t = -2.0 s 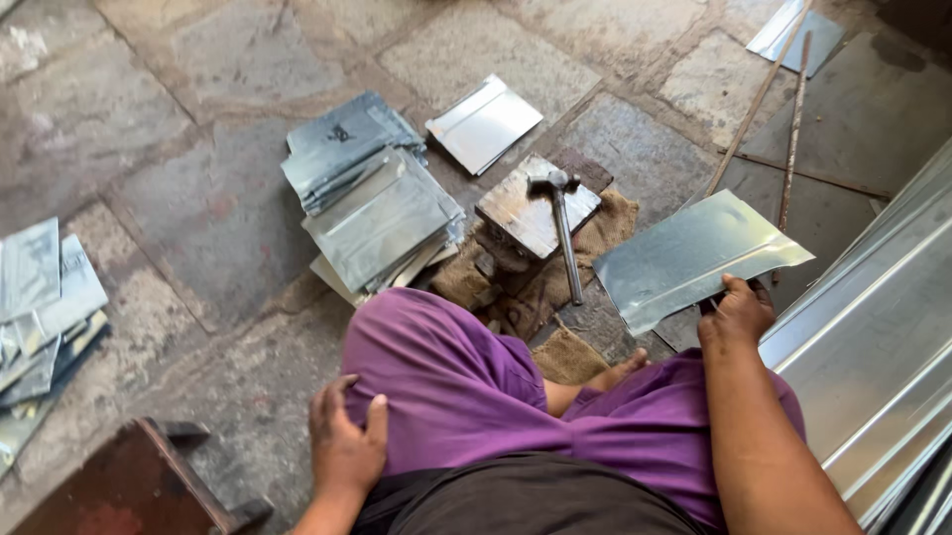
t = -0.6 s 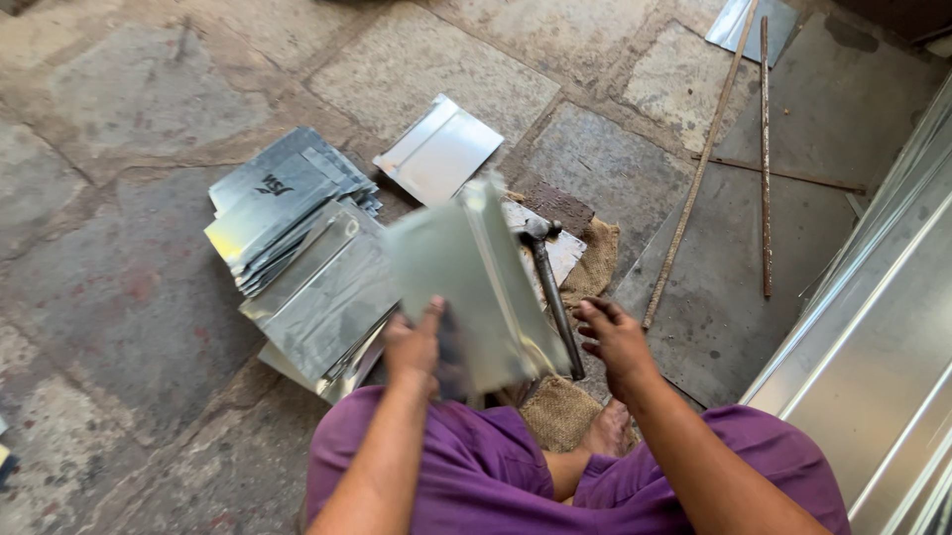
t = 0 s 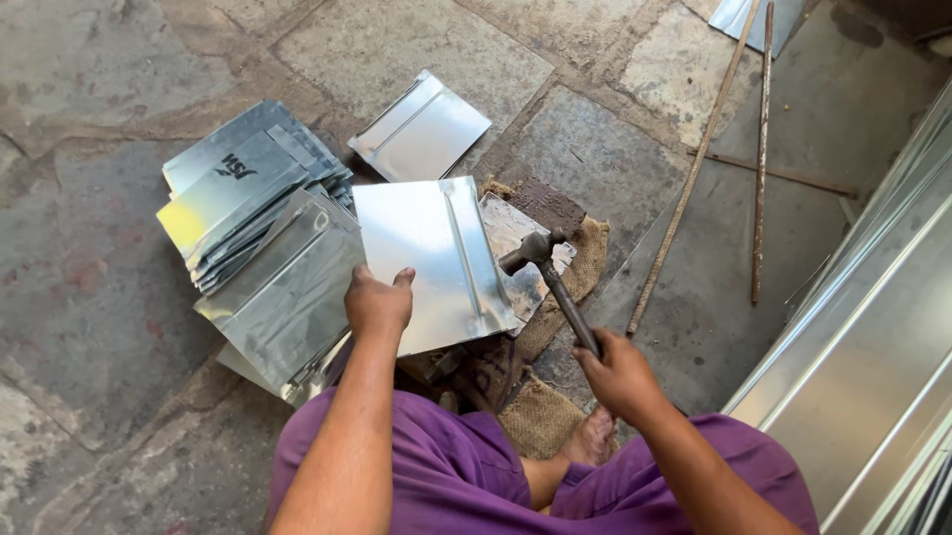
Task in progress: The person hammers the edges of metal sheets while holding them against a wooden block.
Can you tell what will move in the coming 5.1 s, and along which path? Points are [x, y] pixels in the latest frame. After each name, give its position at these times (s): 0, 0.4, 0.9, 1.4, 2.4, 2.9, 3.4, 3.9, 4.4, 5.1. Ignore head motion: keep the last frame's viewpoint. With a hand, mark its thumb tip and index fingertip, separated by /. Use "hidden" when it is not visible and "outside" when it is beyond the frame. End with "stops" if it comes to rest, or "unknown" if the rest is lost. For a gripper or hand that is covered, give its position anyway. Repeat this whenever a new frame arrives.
ball-peen hammer: [556, 285] [800, 445] [871, 359] [624, 259] [770, 394] [884, 400] [658, 231] [558, 258] [548, 280] [540, 272]
ridged metal sheet: [433, 260] [440, 268] [437, 265] [435, 266] [454, 268] [449, 274] [447, 274] [450, 275] [456, 282] [453, 286]
left hand: [411, 270]/[373, 274] [421, 273]/[384, 282] [420, 273]/[384, 282] [419, 271]/[380, 274] [435, 275]/[395, 277] [430, 278]/[391, 279] [426, 279]/[389, 281] [429, 283]/[392, 282] [433, 287]/[393, 288] [431, 296]/[374, 263]
right hand: [577, 351]/[579, 347] [648, 389]/[665, 388] [691, 365]/[711, 361] [610, 348]/[615, 342] [621, 361]/[633, 350] [737, 362]/[740, 356] [620, 320]/[627, 313] [579, 343]/[585, 332] [571, 346]/[572, 328] [571, 338]/[572, 330]

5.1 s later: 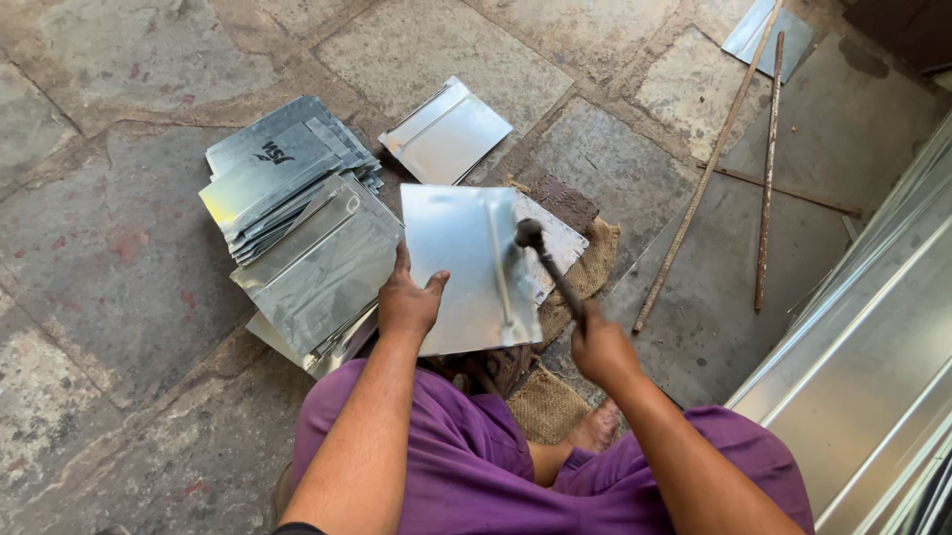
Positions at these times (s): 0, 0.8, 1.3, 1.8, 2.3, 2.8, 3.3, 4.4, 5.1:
ball-peen hammer: [550, 267] [579, 224] [547, 257] [799, 287] [675, 183] [562, 216] [555, 233] [587, 232] [555, 246]
ridged metal sheet: [469, 267] [471, 282] [469, 284] [468, 288] [474, 288] [472, 289] [475, 290] [475, 285] [472, 283]
left hand: [448, 276]/[395, 241] [448, 284]/[403, 249] [445, 288]/[399, 254] [461, 302]/[400, 256] stops
right hand: [579, 323]/[581, 316] [586, 297]/[591, 289] [573, 321]/[575, 315] [649, 269]/[655, 272] [620, 260]/[624, 251] [567, 246]/[569, 239] [558, 257]/[564, 247] [580, 258]/[585, 228] [559, 277]/[561, 269]

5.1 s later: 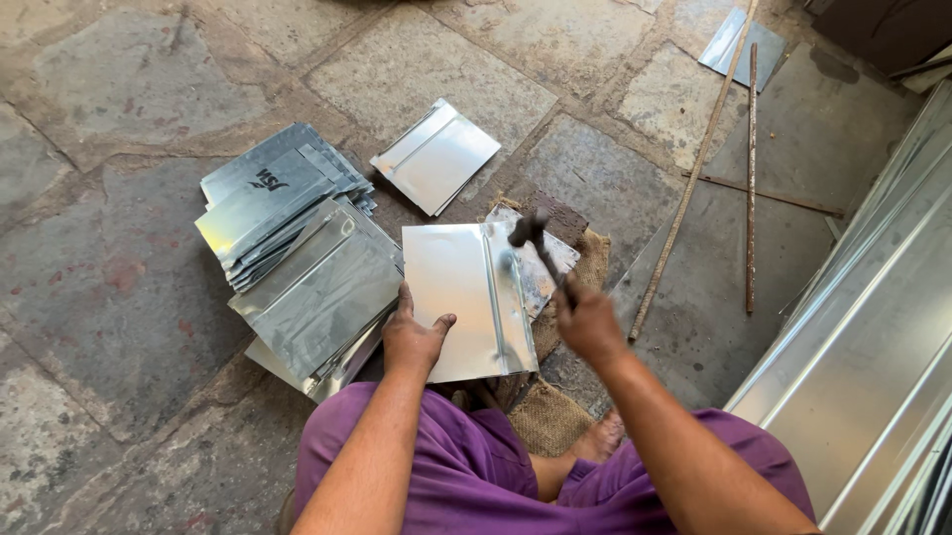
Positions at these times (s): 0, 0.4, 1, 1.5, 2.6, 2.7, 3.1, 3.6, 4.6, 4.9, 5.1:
ball-peen hammer: [546, 260] [654, 197] [653, 195] [614, 166] [556, 226] [601, 176] [539, 271] [544, 282] [642, 206] [551, 288] [586, 218]
left hand: [454, 319]/[398, 283] [454, 325]/[402, 290] [457, 334]/[395, 288] [456, 329]/[396, 286] [456, 329]/[393, 291] [454, 330]/[393, 292] [455, 330]/[395, 293] [456, 328]/[396, 292] [459, 342]/[394, 295] stops
right hand: [552, 290]/[553, 283] [619, 253]/[637, 215] [619, 254]/[643, 217] [612, 235]/[619, 202] [571, 273]/[573, 255] [596, 249]/[605, 218] [555, 306]/[559, 284] [562, 311]/[562, 281] [621, 279]/[636, 249] [562, 325]/[566, 304] [597, 277]/[602, 255]

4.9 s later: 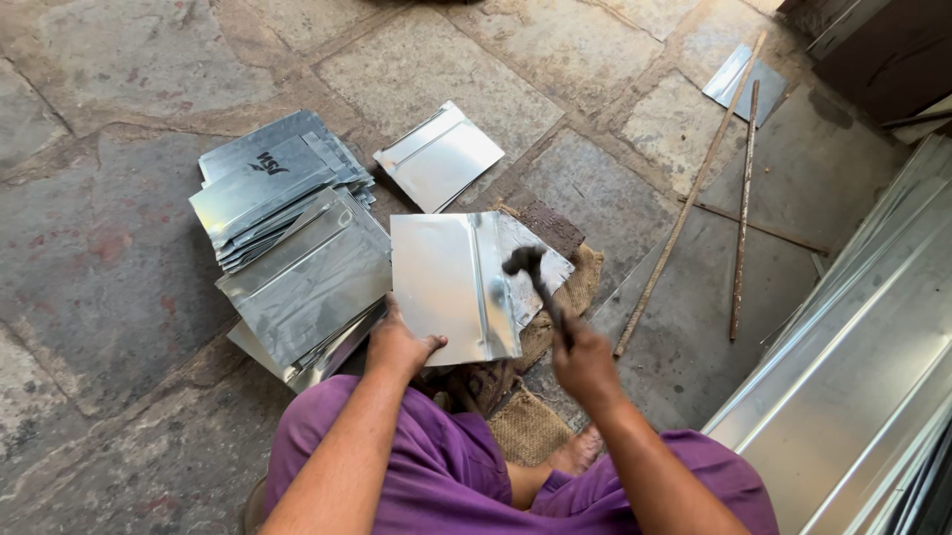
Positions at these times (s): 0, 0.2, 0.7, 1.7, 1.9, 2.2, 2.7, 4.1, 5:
ball-peen hammer: [543, 293] [584, 226] [550, 265] [594, 296] [547, 280] [661, 263] [614, 254] [649, 311] [564, 286]
ridged metal sheet: [454, 288] [454, 286] [455, 283] [454, 281] [455, 277] [454, 277] [453, 276] [455, 273] [452, 261]
left hand: [444, 341]/[382, 292] [446, 337]/[382, 292] [446, 335]/[384, 291] [446, 332]/[383, 288] [448, 330]/[385, 289] [448, 329]/[384, 287] [447, 325]/[382, 284] [448, 322]/[386, 287] [445, 312]/[384, 283]
right hand: [550, 330]/[556, 309] [590, 284]/[596, 263] [562, 309]/[564, 294] [583, 332]/[599, 307] [565, 322]/[569, 304] [615, 315]/[625, 297] [610, 321]/[627, 291] [605, 353]/[614, 332] [576, 336]/[582, 308]

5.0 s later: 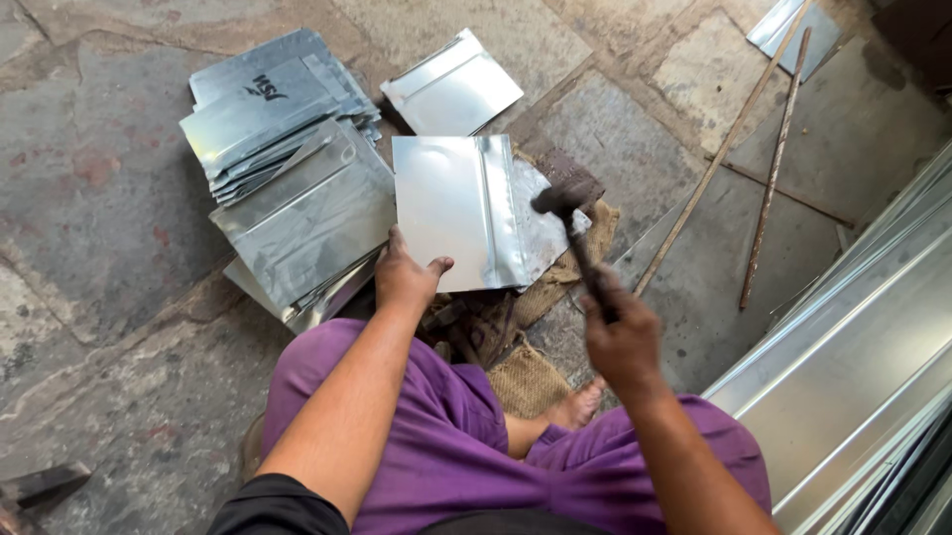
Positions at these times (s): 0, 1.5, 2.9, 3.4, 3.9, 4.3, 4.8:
ball-peen hammer: [577, 245] [565, 305] [614, 329] [665, 251] [557, 275] [712, 285] [763, 248]
ridged metal sheet: [460, 213] [456, 217] [487, 218] [474, 218] stops
left hand: [449, 265]/[387, 231] [443, 263]/[384, 230] [405, 207]/[382, 180] [454, 265]/[414, 246] [453, 255]/[415, 232] stops
right hand: [586, 297]/[594, 269] [572, 350]/[583, 317] [606, 339]/[603, 342] [649, 312]/[673, 280] [577, 313]/[584, 280] [638, 311]/[647, 301] [664, 305]/[682, 288]

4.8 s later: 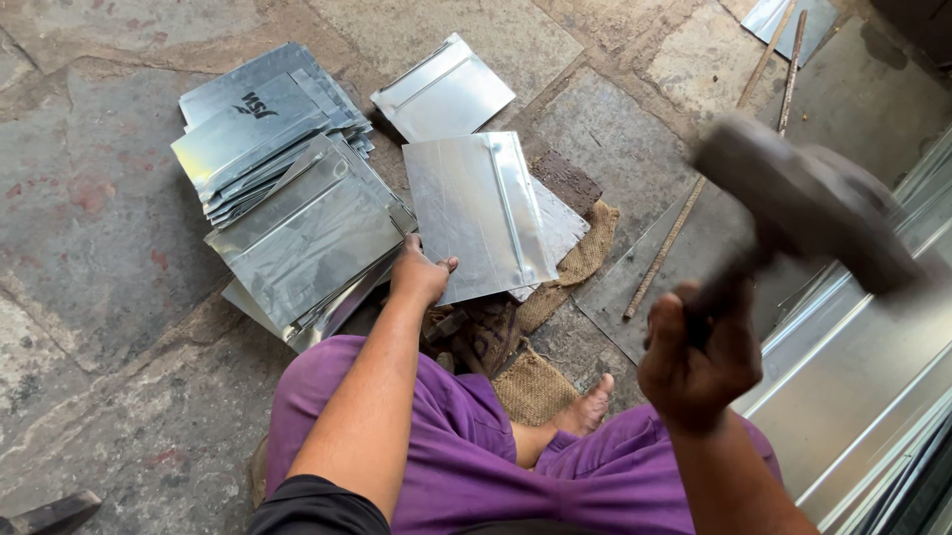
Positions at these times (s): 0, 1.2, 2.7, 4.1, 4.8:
ball-peen hammer: [766, 245] [798, 260] [546, 267] [625, 160] [655, 129]
ridged metal sheet: [478, 217] [481, 225] [479, 235] [482, 246] [484, 246]
left hand: [454, 260]/[416, 238] [454, 268]/[416, 243] [452, 277]/[414, 250] [453, 286]/[410, 252] [453, 288]/[410, 253]
right hand: [669, 305]/[686, 288] [673, 317]/[720, 283] [564, 302]/[568, 274] [618, 244]/[632, 216] [628, 233]/[640, 205]

